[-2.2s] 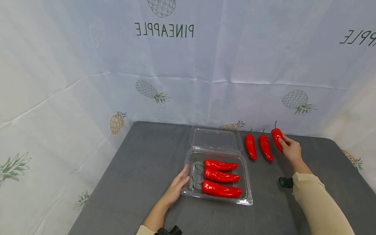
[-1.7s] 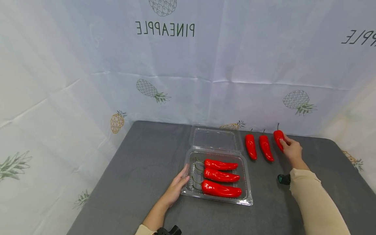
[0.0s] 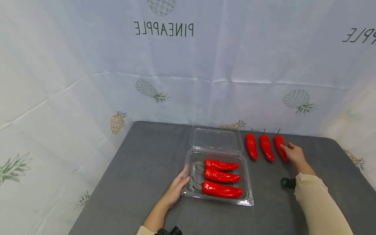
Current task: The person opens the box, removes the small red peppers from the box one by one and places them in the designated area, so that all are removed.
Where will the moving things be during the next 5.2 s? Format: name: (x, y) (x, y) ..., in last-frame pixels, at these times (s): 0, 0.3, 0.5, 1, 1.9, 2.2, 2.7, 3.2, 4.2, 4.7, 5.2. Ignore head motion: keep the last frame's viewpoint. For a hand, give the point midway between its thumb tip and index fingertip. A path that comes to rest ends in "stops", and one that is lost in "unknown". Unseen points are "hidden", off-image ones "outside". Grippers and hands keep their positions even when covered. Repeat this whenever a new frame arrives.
red pepper: (222, 191) (222, 191) (222, 191) (222, 191) (222, 191) (222, 191) (222, 191) (222, 191) (220, 190) (221, 186) (224, 175)

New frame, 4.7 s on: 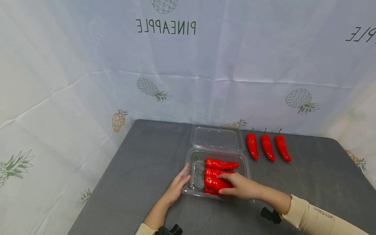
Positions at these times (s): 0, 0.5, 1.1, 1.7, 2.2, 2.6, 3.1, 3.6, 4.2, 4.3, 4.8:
red pepper: (222, 185) (226, 174) (242, 162) (259, 155) (277, 147) (285, 142) (294, 139) (297, 143) (295, 145) stops
right hand: (218, 188) (223, 176) (242, 158) (264, 151) (282, 143) (292, 139) (301, 137) (305, 143) (304, 145) (305, 145) (307, 144)

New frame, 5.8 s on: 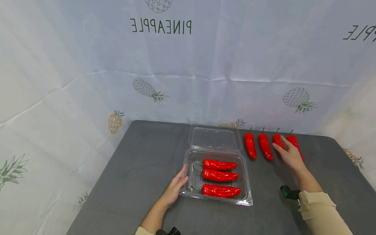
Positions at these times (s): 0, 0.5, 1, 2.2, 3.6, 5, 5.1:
red pepper: (221, 191) (221, 191) (221, 191) (221, 191) (219, 191) (248, 176) (250, 176)
right hand: (280, 140) (264, 145) (245, 153) (218, 191) (210, 192) (247, 170) (250, 169)

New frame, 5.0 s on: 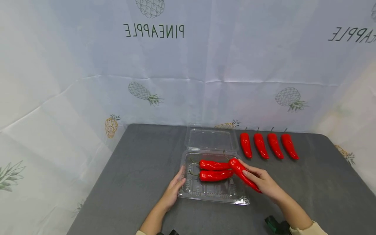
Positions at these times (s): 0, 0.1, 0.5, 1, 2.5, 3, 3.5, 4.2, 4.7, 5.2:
red pepper: (243, 174) (245, 174) (256, 172) (261, 169) (257, 171) (257, 172) stops
right hand: (242, 168) (245, 168) (258, 164) (267, 163) (265, 167) (266, 167) (262, 165) (242, 155) (222, 161) (212, 172)

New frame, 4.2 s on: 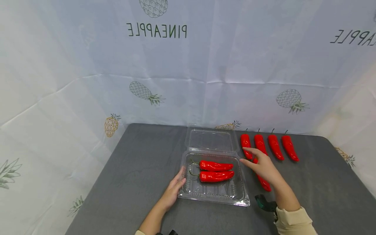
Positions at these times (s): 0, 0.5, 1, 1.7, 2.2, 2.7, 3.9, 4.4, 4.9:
red pepper: (216, 177) (216, 177) (216, 177) (216, 182) (216, 181) (213, 179) (237, 166) (247, 167) (262, 167)
right hand: (243, 156) (222, 161) (212, 172) (212, 181) (211, 183) (206, 179) (236, 163) (249, 164) (264, 162)

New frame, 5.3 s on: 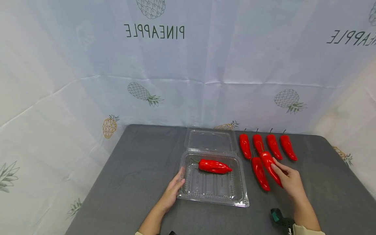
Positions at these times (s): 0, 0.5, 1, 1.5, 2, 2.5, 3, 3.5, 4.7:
red pepper: (271, 168) (277, 171) (276, 174) (276, 175) (276, 175) stops
right hand: (275, 163) (283, 166) (282, 169) (281, 171) (282, 170) (280, 165) (266, 155) (246, 153) (211, 166)

